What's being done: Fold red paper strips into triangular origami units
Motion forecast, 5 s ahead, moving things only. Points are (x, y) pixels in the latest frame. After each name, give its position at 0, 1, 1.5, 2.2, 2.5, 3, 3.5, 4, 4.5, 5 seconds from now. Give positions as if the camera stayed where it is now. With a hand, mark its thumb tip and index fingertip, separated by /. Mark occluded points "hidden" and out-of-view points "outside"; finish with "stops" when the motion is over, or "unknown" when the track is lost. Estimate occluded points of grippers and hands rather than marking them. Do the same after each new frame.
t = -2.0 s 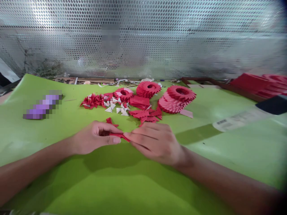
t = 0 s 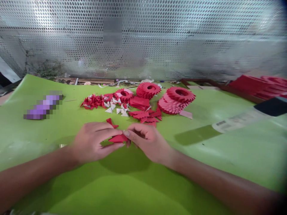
strip of interlocked red origami units: (117, 139) (111, 127) (110, 126) (112, 131) (111, 128) (114, 129) (116, 132) (117, 133) (113, 141) (116, 136)
red triangular origami unit: (115, 126) (123, 128) (127, 129) (126, 130) (128, 128) (131, 126) (128, 133) (127, 136) hidden hidden
left hand: (125, 143)/(122, 135) (116, 130)/(119, 120) (118, 128)/(120, 120) (117, 134)/(122, 129) (117, 132)/(120, 128) (119, 133)/(122, 132) (119, 136)/(121, 136) (120, 136)/(121, 136) (122, 143)/(123, 140) (118, 138)/(122, 132)
right hand: (123, 131)/(125, 142) (122, 135)/(115, 132) (124, 131)/(122, 128) (127, 131)/(122, 130) (128, 129)/(122, 128) (127, 125)/(126, 128) (131, 135)/(126, 133) (131, 137)/(125, 138) (132, 138)/(124, 140) (124, 132)/(126, 141)

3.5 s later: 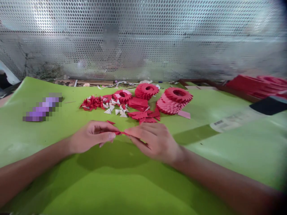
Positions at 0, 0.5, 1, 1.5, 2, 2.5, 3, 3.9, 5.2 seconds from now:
strip of interlocked red origami units: (114, 133) (116, 134) (112, 142) (114, 137) (98, 116) (100, 118) (108, 132) (108, 134) (115, 139)
red triangular origami unit: hidden hidden hidden hidden (105, 128) (105, 129) (130, 130) (130, 130) (125, 142)
left hand: (117, 137)/(120, 137) (118, 137)/(120, 137) (120, 144)/(121, 141) (116, 139)/(120, 133) (107, 118)/(111, 110) (107, 119)/(110, 112) (115, 134)/(119, 129) (111, 136)/(115, 130) (116, 142)/(122, 142)
right hand: (129, 135)/(124, 133) (129, 137)/(123, 138) (130, 139)/(122, 140) (122, 133)/(124, 142) (123, 128)/(121, 131) (106, 125)/(108, 125) (123, 132)/(122, 133) (125, 131)/(124, 133) (127, 141)/(124, 144)

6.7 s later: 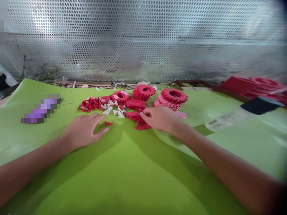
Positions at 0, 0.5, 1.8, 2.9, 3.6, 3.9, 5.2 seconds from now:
red triangular origami unit: (108, 124) (115, 139) (113, 144) (113, 144) (113, 144) (113, 134) (110, 129)
red triangular origami unit: hidden hidden hidden hidden (96, 96) (122, 136) (116, 144)
red triangular origami unit: hidden hidden hidden hidden hidden (123, 144) (128, 152)
red triangular origami unit: hidden hidden hidden hidden hidden (133, 131) (121, 132)
left hand: (109, 127)/(106, 117) (113, 141)/(114, 139) (115, 145)/(114, 141) (114, 145)/(114, 142) (114, 145)/(114, 142) (113, 137)/(113, 134) (110, 131)/(114, 130)
right hand: (141, 112)/(148, 120) (123, 121)/(128, 126) (99, 100)/(97, 101) (97, 106)/(95, 108) (96, 99)/(96, 98) (121, 135)/(124, 139) (128, 135)/(125, 132)

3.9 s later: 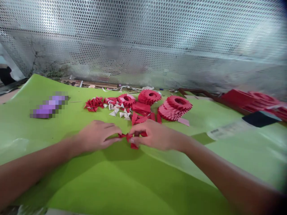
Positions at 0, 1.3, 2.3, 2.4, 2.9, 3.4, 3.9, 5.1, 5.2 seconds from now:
red triangular origami unit: (122, 136) (117, 131) (118, 134) (118, 132) (116, 127) (116, 125) (121, 132) (120, 137) (120, 137)
red triangular origami unit: (129, 137) (123, 145) (123, 145) (123, 145) (124, 148) (131, 142) (134, 129) (128, 137) (128, 137)
red triangular origami unit: (134, 146) (143, 151) stops
red triangular origami unit: (143, 134) (133, 133) stops
left hand: (120, 138)/(119, 135) (118, 132)/(120, 131) (120, 135)/(119, 137) (120, 133)/(118, 136) (119, 127)/(122, 124) (116, 126)/(121, 122) (120, 131)/(120, 134) (120, 136)/(119, 137) (120, 136)/(118, 137)
right hand: (128, 137)/(130, 141) (135, 137)/(131, 134) (130, 141)/(125, 141) (130, 143)/(123, 141) (127, 149)/(122, 149) (130, 141)/(126, 142) (132, 132)/(130, 124) (133, 139)/(133, 140) (133, 139)/(132, 141)

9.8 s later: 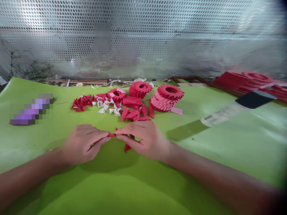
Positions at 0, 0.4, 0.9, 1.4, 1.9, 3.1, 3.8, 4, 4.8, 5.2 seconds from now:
red triangular origami unit: (110, 136) (111, 135) (110, 134) (110, 134) (111, 136) (108, 137) (108, 141) (109, 141) (111, 141) (110, 139)
red triangular origami unit: (116, 136) (116, 136) (116, 134) (116, 135) (116, 135) (114, 137) (113, 141) (113, 141) (114, 142) (115, 138)
left hand: (107, 136)/(110, 139) (107, 133)/(109, 138) (106, 132)/(107, 139) (103, 131)/(109, 136) (103, 133)/(109, 136) (108, 136)/(107, 140) (110, 142)/(104, 148) (110, 142)/(104, 149) (110, 140)/(108, 147) (109, 136)/(102, 152)
right hand: (118, 135)/(115, 134) (119, 135)/(115, 135) (119, 134)/(115, 134) (119, 135)/(115, 134) (119, 134)/(115, 134) (117, 136)/(113, 137) (117, 141)/(113, 140) (118, 142)/(114, 141) (117, 142)/(114, 140) (117, 140)/(116, 137)

